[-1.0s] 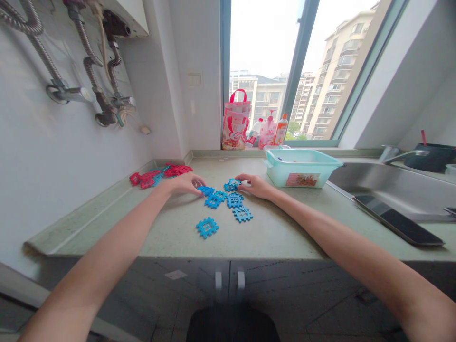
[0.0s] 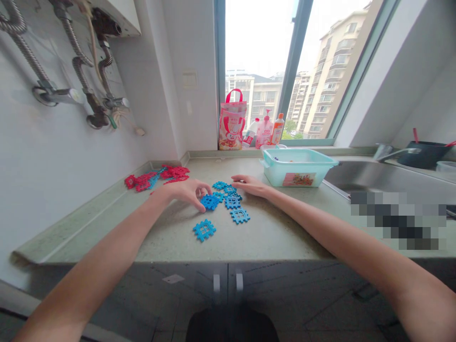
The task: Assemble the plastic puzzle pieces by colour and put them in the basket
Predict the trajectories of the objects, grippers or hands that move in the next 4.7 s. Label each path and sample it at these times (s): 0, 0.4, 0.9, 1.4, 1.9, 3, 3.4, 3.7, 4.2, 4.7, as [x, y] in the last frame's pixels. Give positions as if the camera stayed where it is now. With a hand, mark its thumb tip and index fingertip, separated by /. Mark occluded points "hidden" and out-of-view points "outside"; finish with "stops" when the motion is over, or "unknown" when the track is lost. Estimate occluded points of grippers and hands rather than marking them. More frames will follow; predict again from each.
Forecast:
stack of blue puzzle pieces: [209, 201] [211, 196] [217, 197] [205, 191] [213, 199] [213, 185] [213, 185] [216, 187] [219, 190] [219, 189]
left hand: [203, 212]/[210, 198] [208, 204]/[208, 194] [215, 205]/[214, 194] [206, 197]/[203, 192] [208, 208]/[208, 201] [216, 194]/[213, 183] [212, 195]/[209, 183] [214, 194]/[213, 184] [217, 196]/[216, 186] [214, 180]/[208, 164]
right hand: [231, 183]/[230, 180] [218, 187]/[226, 184] [218, 187]/[224, 181] [235, 187]/[238, 184] [235, 189]/[235, 186] [238, 189]/[237, 183] [232, 207]/[230, 198] [231, 208]/[228, 199] [231, 201]/[229, 198] [232, 189]/[232, 167]

